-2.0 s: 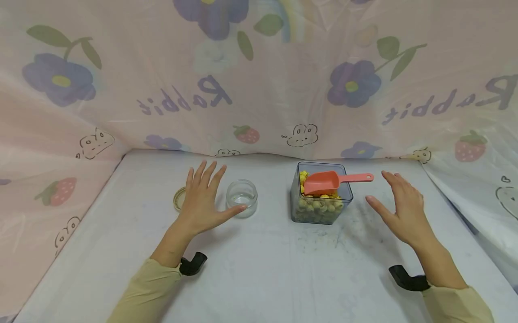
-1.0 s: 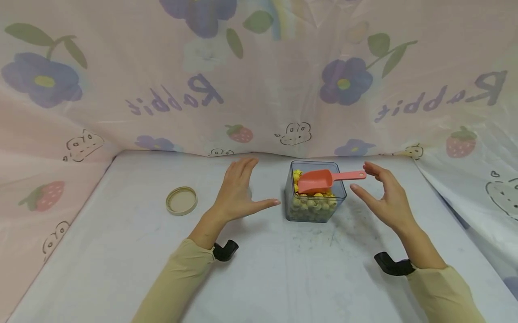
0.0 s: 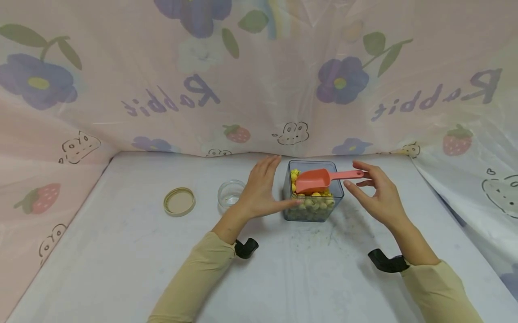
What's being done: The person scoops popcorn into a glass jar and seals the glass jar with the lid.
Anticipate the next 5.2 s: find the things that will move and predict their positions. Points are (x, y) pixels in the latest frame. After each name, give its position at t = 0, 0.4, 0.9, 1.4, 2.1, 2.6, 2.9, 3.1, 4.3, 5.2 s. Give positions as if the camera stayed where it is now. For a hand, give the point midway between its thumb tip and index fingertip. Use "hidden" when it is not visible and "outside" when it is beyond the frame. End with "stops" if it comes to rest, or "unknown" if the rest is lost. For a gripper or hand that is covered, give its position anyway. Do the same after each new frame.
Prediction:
pink plastic scoop: (321, 179) (321, 179) (320, 180) (321, 180) (328, 171) (332, 169) (333, 167) (333, 168) (325, 175) (319, 178)
right hand: (354, 174) (353, 174) (352, 176) (352, 177) (358, 165) (360, 159) (359, 158) (358, 158) (349, 168) (344, 175)

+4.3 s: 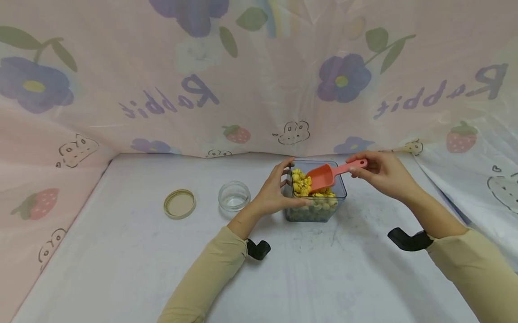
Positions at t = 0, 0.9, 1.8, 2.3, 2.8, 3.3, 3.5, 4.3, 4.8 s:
pink plastic scoop: (327, 175) (321, 178) (324, 178) (327, 176) (329, 174) (330, 170) (331, 170) (323, 164) (314, 161)
left hand: (305, 179) (304, 180) (305, 179) (304, 179) (304, 179) (304, 178) (304, 178) (294, 177) (278, 175)
right hand: (351, 168) (346, 175) (349, 177) (354, 177) (355, 177) (358, 175) (358, 173) (352, 166) (343, 160)

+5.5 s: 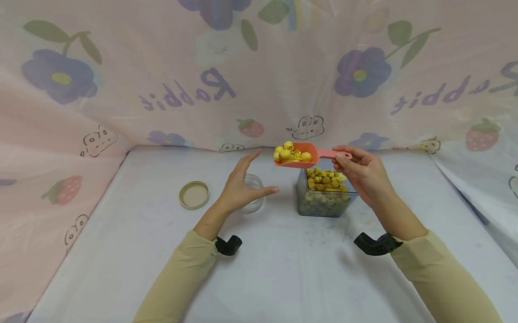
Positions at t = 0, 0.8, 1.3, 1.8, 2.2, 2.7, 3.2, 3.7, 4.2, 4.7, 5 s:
pink plastic scoop: (310, 153) (292, 157) (285, 158) (280, 162) (278, 164) (274, 168) (273, 169) (272, 170) (271, 173) (273, 171) (276, 170)
left hand: (271, 169) (252, 177) (249, 184) (251, 188) stops
right hand: (339, 153) (317, 153) (309, 154) (304, 156) (302, 157) (299, 159) (297, 160) (295, 161) (295, 161) (297, 161) (302, 161)

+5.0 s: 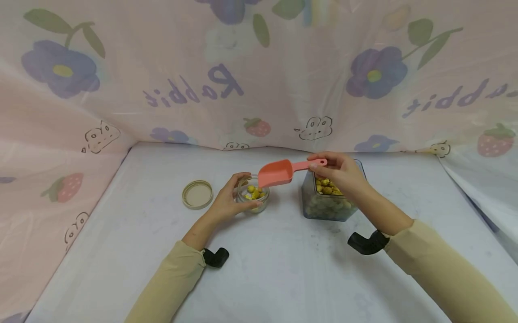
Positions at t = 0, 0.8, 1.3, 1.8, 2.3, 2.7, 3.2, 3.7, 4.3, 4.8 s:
pink plastic scoop: (283, 171) (293, 166) (306, 164) (322, 163) (339, 164) (348, 165) (359, 168) (361, 169) stops
left hand: (256, 189) (258, 189) (263, 184) (277, 178) (290, 176) (300, 175) (312, 176) (323, 177) (326, 176) (327, 175)
right hand: (311, 163) (322, 161) (337, 161) (355, 161) (372, 163) (383, 166) (394, 167) (397, 167) (397, 166) (393, 164)

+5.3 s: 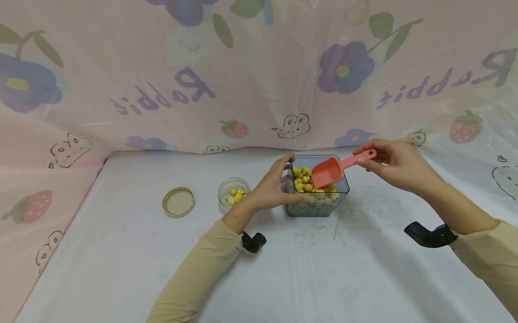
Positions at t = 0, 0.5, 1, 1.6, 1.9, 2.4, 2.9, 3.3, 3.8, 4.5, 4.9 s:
pink plastic scoop: (333, 170) (323, 174) (320, 178) (320, 178) (318, 178) (319, 178) (321, 177) (323, 177) (326, 176) (329, 173) (331, 172)
right hand: (359, 159) (348, 166) (347, 171) (346, 171) (345, 170) (346, 171) (349, 170) (351, 172) (356, 173) (358, 173) (360, 174)

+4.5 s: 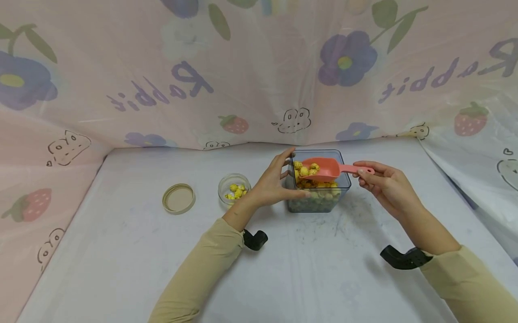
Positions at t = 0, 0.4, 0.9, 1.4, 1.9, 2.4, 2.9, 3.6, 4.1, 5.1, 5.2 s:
pink plastic scoop: (330, 169) (332, 168) (334, 169) (334, 167) (327, 162) (314, 158) (298, 156) (275, 156) (265, 161) (257, 168) (257, 169)
left hand: (305, 170) (305, 170) (305, 170) (304, 169) (286, 170) (268, 170) (252, 176) (241, 181) (240, 187) stops
right hand: (360, 169) (361, 170) (363, 172) (363, 171) (357, 164) (344, 157) (328, 154) (303, 150) (292, 153) (282, 158) (282, 158)

